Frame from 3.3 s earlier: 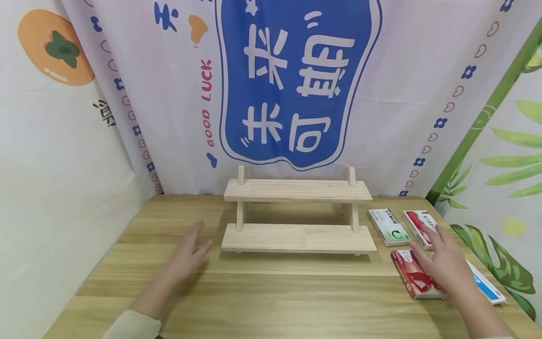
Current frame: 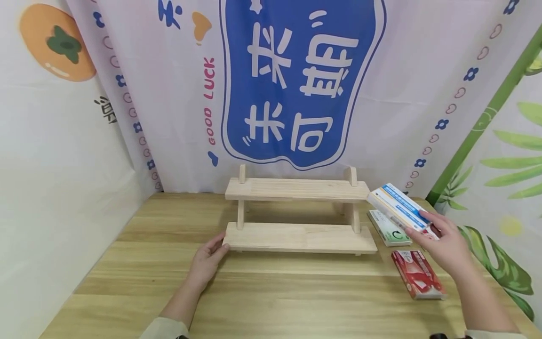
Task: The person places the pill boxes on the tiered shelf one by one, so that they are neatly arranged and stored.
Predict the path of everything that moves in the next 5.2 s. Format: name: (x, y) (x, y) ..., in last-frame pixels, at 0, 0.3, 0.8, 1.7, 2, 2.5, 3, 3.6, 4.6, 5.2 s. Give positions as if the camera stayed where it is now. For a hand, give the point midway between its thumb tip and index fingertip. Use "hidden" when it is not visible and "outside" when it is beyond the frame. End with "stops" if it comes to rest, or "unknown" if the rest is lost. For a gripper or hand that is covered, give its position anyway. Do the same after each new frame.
blue and white pill box: (400, 208) (369, 196) (326, 191) (281, 190) (267, 189) (267, 188) (267, 185) stops
right hand: (405, 219) (374, 205) (331, 198) unknown

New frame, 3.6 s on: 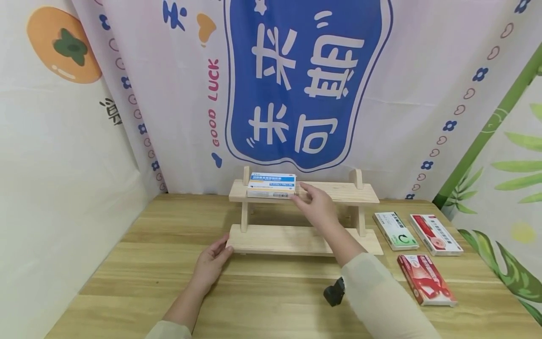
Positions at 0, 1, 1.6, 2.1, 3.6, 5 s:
red pill box: (426, 280) (426, 280) (426, 280) (424, 277) (420, 254) (349, 192)
right hand: (287, 189) (375, 224) (407, 252) (416, 271) (415, 255) (344, 196)

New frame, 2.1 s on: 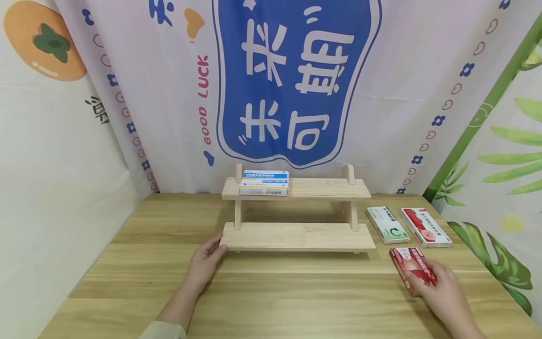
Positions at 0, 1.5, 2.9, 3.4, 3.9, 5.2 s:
red pill box: (414, 268) (411, 246) (342, 188) (319, 187) (318, 188) (318, 183)
right hand: (407, 264) (406, 247) (336, 191) (314, 190) (313, 193) (326, 185)

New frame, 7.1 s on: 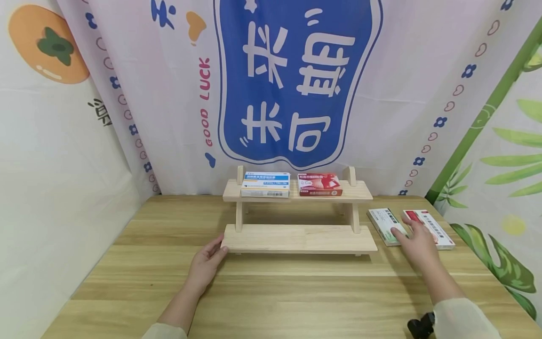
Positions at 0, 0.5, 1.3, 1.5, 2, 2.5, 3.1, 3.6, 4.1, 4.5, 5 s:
green and white pill box: (387, 226) (388, 226) (389, 226) (393, 226) (400, 216) (397, 195) (358, 180) (314, 183) (282, 199) (267, 219) (266, 236)
right hand: (389, 222) (387, 233) (388, 237) (392, 236) (401, 227) (400, 206) (364, 191) (323, 195) (293, 210) (279, 227) (275, 244)

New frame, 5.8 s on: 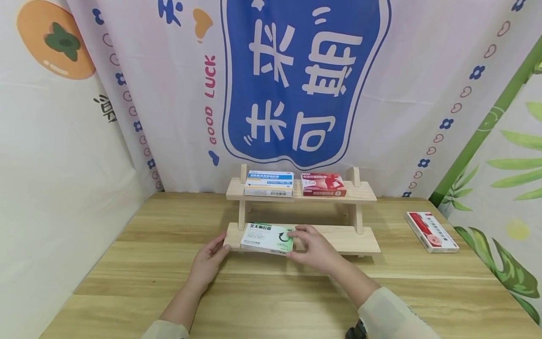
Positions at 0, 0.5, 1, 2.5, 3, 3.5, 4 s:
right hand: (279, 245) (280, 241) (288, 237) (420, 229) (433, 237) (432, 242) (436, 241)

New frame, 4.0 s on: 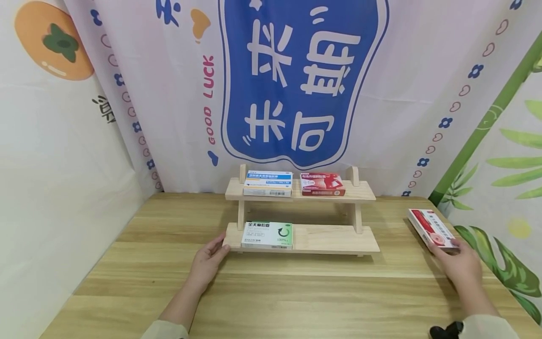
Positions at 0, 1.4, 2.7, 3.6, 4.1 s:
white pill box with red stripe: (434, 230) (400, 211) (335, 239) (327, 247) (328, 240)
right hand: (436, 240) (410, 227) (347, 250) (340, 254) (342, 246)

